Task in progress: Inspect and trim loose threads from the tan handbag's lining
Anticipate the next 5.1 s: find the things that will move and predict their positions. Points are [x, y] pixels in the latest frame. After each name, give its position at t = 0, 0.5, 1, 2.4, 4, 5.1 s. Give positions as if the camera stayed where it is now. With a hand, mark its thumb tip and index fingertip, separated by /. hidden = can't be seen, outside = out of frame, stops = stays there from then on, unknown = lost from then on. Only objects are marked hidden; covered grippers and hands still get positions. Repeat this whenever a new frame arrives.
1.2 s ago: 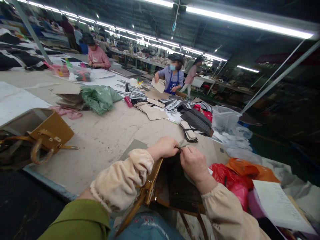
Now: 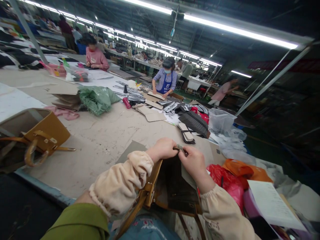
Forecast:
small grey-green wiping cloth: [186, 171] [186, 166] [187, 168] [191, 163] [204, 176] [192, 181]
right hand: [181, 151]/[180, 151] [187, 151]/[184, 151] [182, 151]/[180, 150] [192, 151]/[189, 149] [215, 174]/[208, 168] [200, 172]/[200, 166]

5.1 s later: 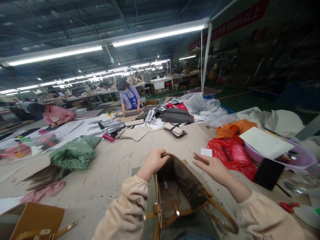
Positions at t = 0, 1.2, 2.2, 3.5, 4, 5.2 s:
tan handbag with dark lining: [179, 190] [175, 192] [172, 192] [177, 190] [177, 187] [182, 187]
left hand: [168, 157]/[166, 158] [159, 166]/[161, 156] [155, 163]/[154, 166] [151, 160]/[150, 166] [153, 159]/[152, 166] outside/[149, 213]
right hand: [195, 162]/[194, 155] [171, 156]/[173, 159] [167, 157]/[166, 158] [170, 157]/[169, 161] [171, 153]/[172, 157] [172, 143]/[168, 151]

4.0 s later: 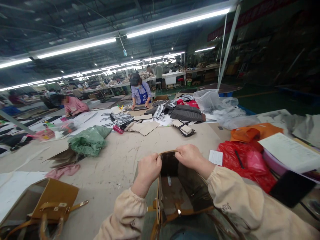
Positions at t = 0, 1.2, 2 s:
left hand: [158, 157]/[157, 164] outside/[150, 208] [187, 235]/[185, 225]
right hand: [178, 153]/[179, 157] [179, 142]/[174, 150] [215, 217]/[196, 203]

